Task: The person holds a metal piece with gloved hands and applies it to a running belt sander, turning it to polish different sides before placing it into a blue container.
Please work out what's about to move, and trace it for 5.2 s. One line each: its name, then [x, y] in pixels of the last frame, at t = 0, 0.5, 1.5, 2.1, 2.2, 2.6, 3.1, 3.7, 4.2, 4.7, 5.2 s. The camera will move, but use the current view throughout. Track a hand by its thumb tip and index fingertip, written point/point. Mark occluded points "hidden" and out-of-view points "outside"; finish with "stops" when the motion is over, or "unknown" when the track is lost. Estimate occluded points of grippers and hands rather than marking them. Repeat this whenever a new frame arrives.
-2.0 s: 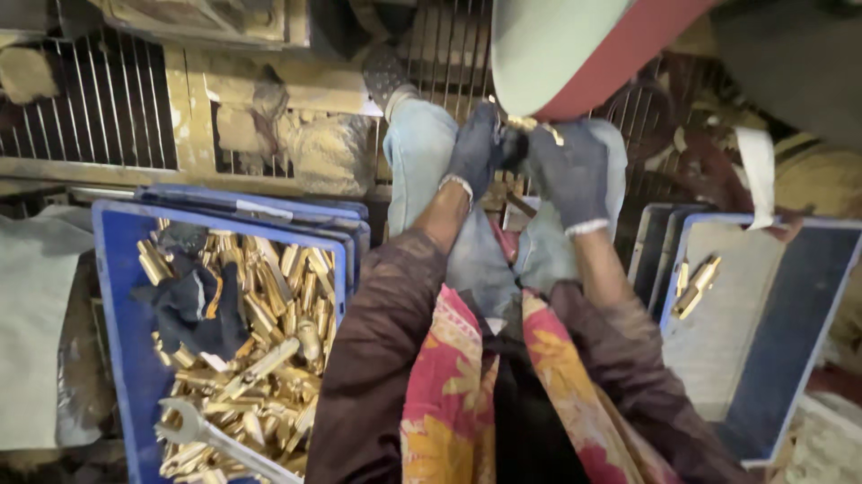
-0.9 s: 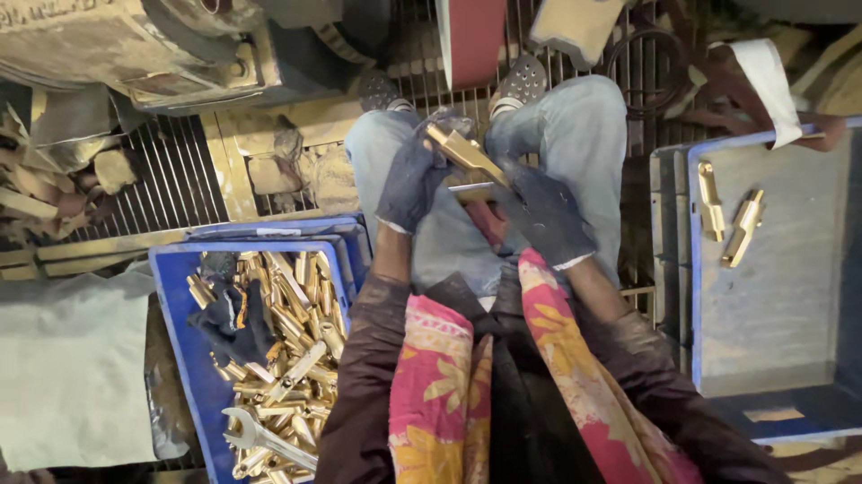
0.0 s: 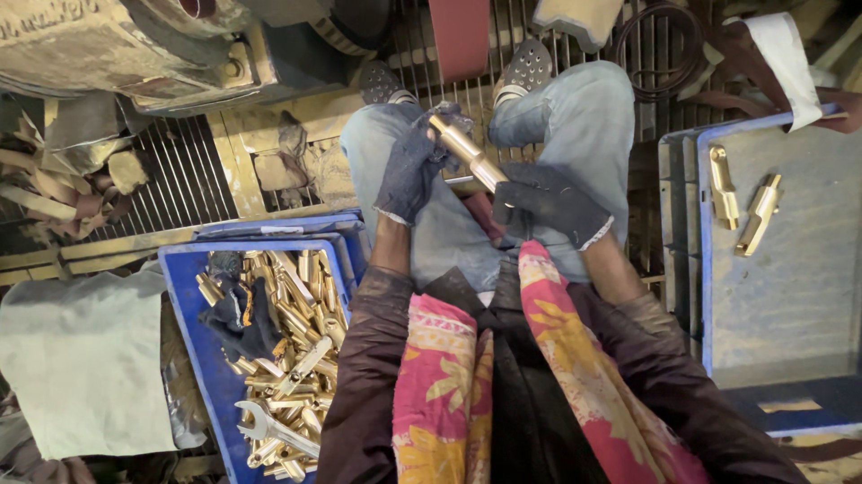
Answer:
brass handle piece: [469, 153] [487, 158] [751, 165] [698, 195] [689, 200] stops
brass handle piece: hidden hidden hidden hidden hidden hidden hidden hidden [253, 278] [418, 179] [462, 171]
left hand: [430, 129]/[451, 108] [448, 132]/[467, 116] [489, 129]/[495, 114] [447, 139]/[457, 114] [376, 172]/[384, 148] [249, 246]/[228, 245] [268, 226]/[249, 230] [262, 244]/[253, 253] [239, 281]/[215, 277] [379, 195]/[356, 157] [393, 182]/[409, 144]
right hand: [504, 191]/[499, 189] [519, 194]/[513, 181] [751, 205]/[773, 195] [709, 176]/[708, 166] [636, 147]/[647, 123] [466, 172]/[464, 143] [466, 173]/[468, 147] [470, 169]/[471, 143] [473, 174]/[468, 146] [455, 201]/[450, 168] [488, 194]/[501, 161]

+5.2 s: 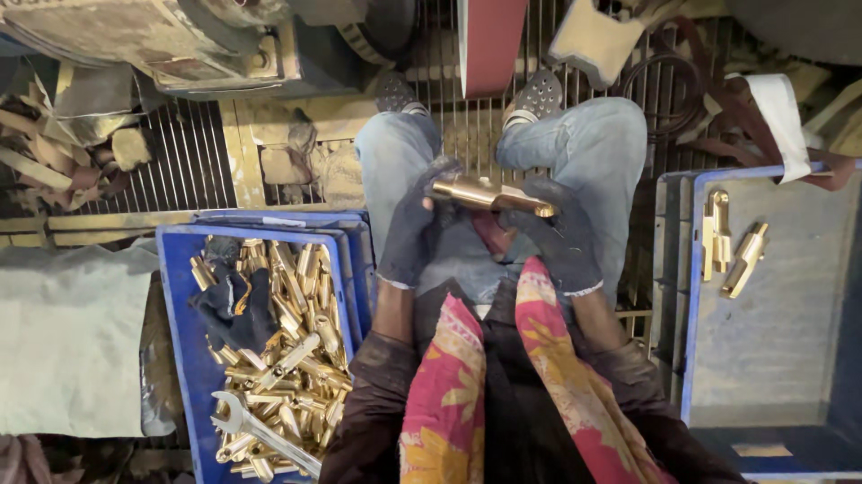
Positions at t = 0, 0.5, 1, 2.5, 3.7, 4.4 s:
brass handle piece: [492, 196] [497, 170] [510, 117] [512, 135] [502, 113] [493, 110]
left hand: [429, 201]/[444, 165] [439, 153]/[457, 149] [454, 95]/[471, 109] [446, 118]/[464, 124] [450, 88]/[469, 103] [454, 81]/[473, 101]
right hand: [512, 221]/[527, 191] [526, 192]/[535, 158] [527, 140]/[531, 105] [536, 154]/[538, 126] [514, 131]/[520, 101] [509, 102]/[516, 123]

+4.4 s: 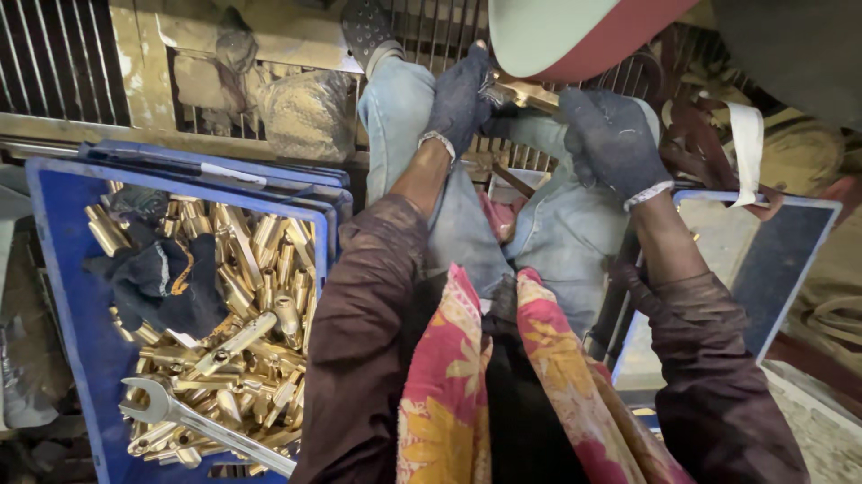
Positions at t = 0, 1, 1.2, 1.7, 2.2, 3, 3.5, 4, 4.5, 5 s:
brass handle piece: [527, 93] [531, 112] [528, 106] [515, 97] [500, 95] [523, 178] [510, 188] [511, 183] [508, 193] [511, 197]
left hand: [478, 45]/[493, 72] [470, 112]/[472, 94] [471, 106]/[472, 87] [460, 87]/[457, 73] [454, 86]/[452, 73] [481, 128]/[468, 86] [472, 130]/[469, 83] [471, 131]/[478, 90] [480, 134]/[482, 92] [494, 137]/[490, 96]
right hand: [567, 95]/[560, 118] [561, 132]/[561, 95] [557, 122]/[555, 84] [553, 105]/[544, 84] [549, 87]/[547, 113] [526, 224]/[561, 197] [512, 234]/[541, 218] [520, 223]/[539, 200] [496, 244]/[535, 195] [496, 260]/[501, 203]

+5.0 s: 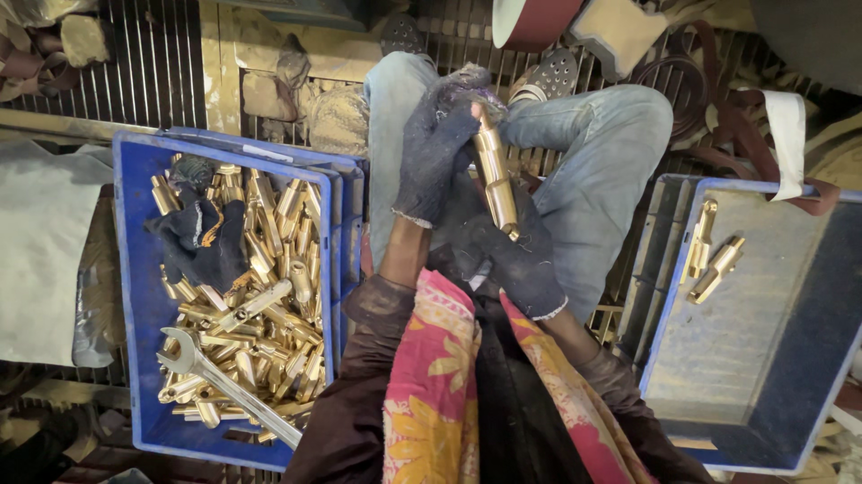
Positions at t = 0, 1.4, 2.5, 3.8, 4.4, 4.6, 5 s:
brass handle piece: [494, 171] [498, 171] [498, 173] [499, 185] stops
left hand: [474, 109]/[475, 75] [476, 115]/[480, 90] [478, 119]/[479, 94] [462, 132]/[470, 97] [471, 135]/[477, 101] [476, 131]/[479, 102] [481, 131]/[484, 109]
right hand: [478, 231]/[488, 179] [505, 238]/[481, 210] [510, 233]/[488, 229] [500, 226]/[528, 186] [499, 228]/[521, 190] [498, 238]/[501, 204] [503, 238]/[492, 214]

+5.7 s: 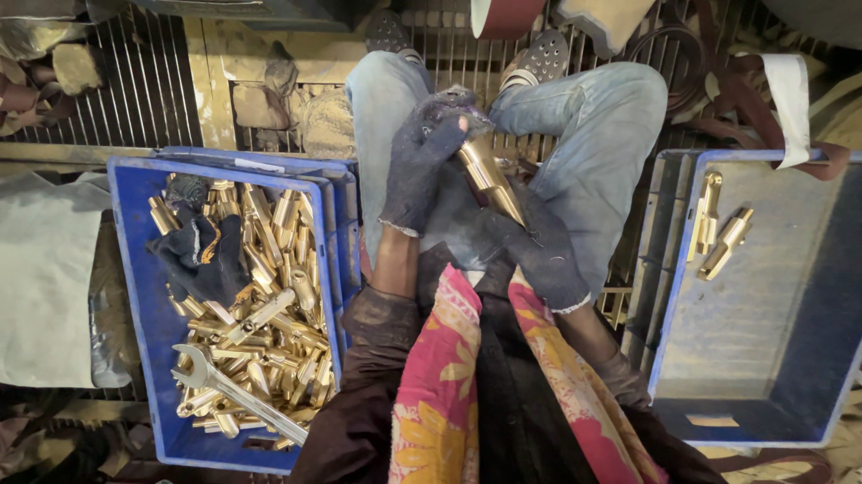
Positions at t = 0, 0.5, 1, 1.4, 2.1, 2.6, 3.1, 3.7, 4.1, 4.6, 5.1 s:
brass handle piece: [490, 179] [489, 181] [491, 182] [490, 180] [516, 184] [549, 178] [561, 173] [515, 205] [503, 208] [512, 192] [524, 163]
left hand: [461, 121]/[465, 97] [454, 130]/[459, 93] [458, 128]/[461, 94] [458, 127]/[465, 98] [465, 135]/[467, 103] [492, 163]/[498, 145] [507, 179]/[512, 169] [464, 166]/[465, 142] [468, 162]/[472, 150] [462, 145]/[467, 123] [459, 159]/[463, 117]
right hand: [494, 222]/[491, 191] [494, 219]/[514, 173] [498, 215]/[516, 175] [496, 217]/[512, 175] [521, 206]/[541, 175] [560, 183]/[557, 170] [546, 181]/[542, 167] [535, 206]/[533, 184] [543, 191]/[514, 188] [515, 223]/[543, 182] [539, 191]/[570, 153]

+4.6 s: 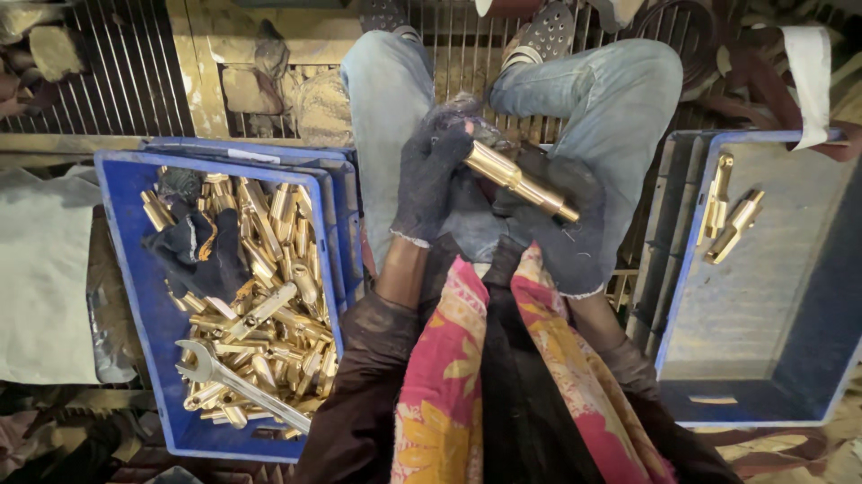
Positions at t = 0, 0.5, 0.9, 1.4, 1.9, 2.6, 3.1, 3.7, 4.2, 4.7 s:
brass handle piece: [519, 181] [532, 150] [538, 85] [538, 43] [536, 28] [524, 27] [532, 22] [523, 102] [526, 99] [530, 99]
left hand: [465, 133]/[470, 108] [462, 148]/[466, 102] [466, 72]/[480, 53] [455, 26]/[482, 45] [456, 14]/[482, 32] outside/[480, 27] [446, 5]/[478, 31] [464, 61]/[496, 50] stops
right hand: [522, 214]/[552, 171] [546, 179]/[581, 138] [555, 111]/[584, 70] [556, 57]/[582, 22] [559, 39]/outside [561, 8]/outside [554, 32]/outside [535, 142]/[566, 111] [541, 141]/[575, 106] [544, 139]/[574, 103]

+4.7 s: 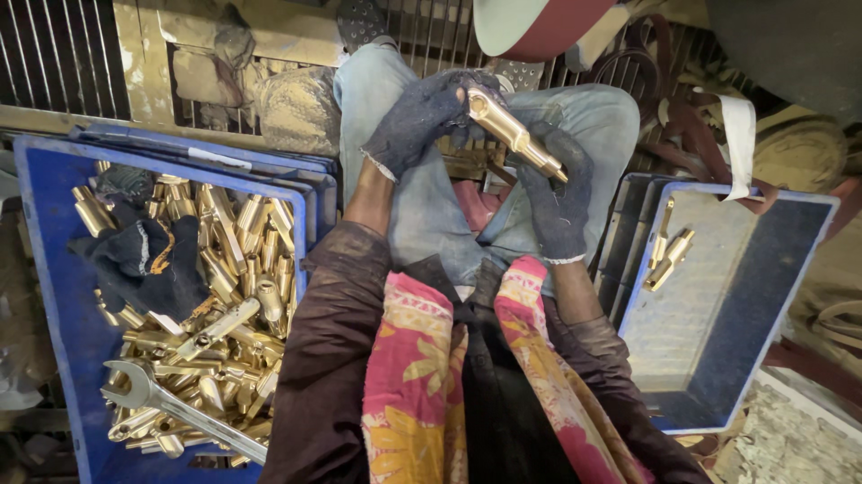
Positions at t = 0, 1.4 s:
brass handle piece: [516, 133] [508, 61]
left hand: [465, 92]/[487, 81] [439, 33]/[460, 62]
right hand: [523, 171]/[554, 142] [533, 68]/[567, 26]

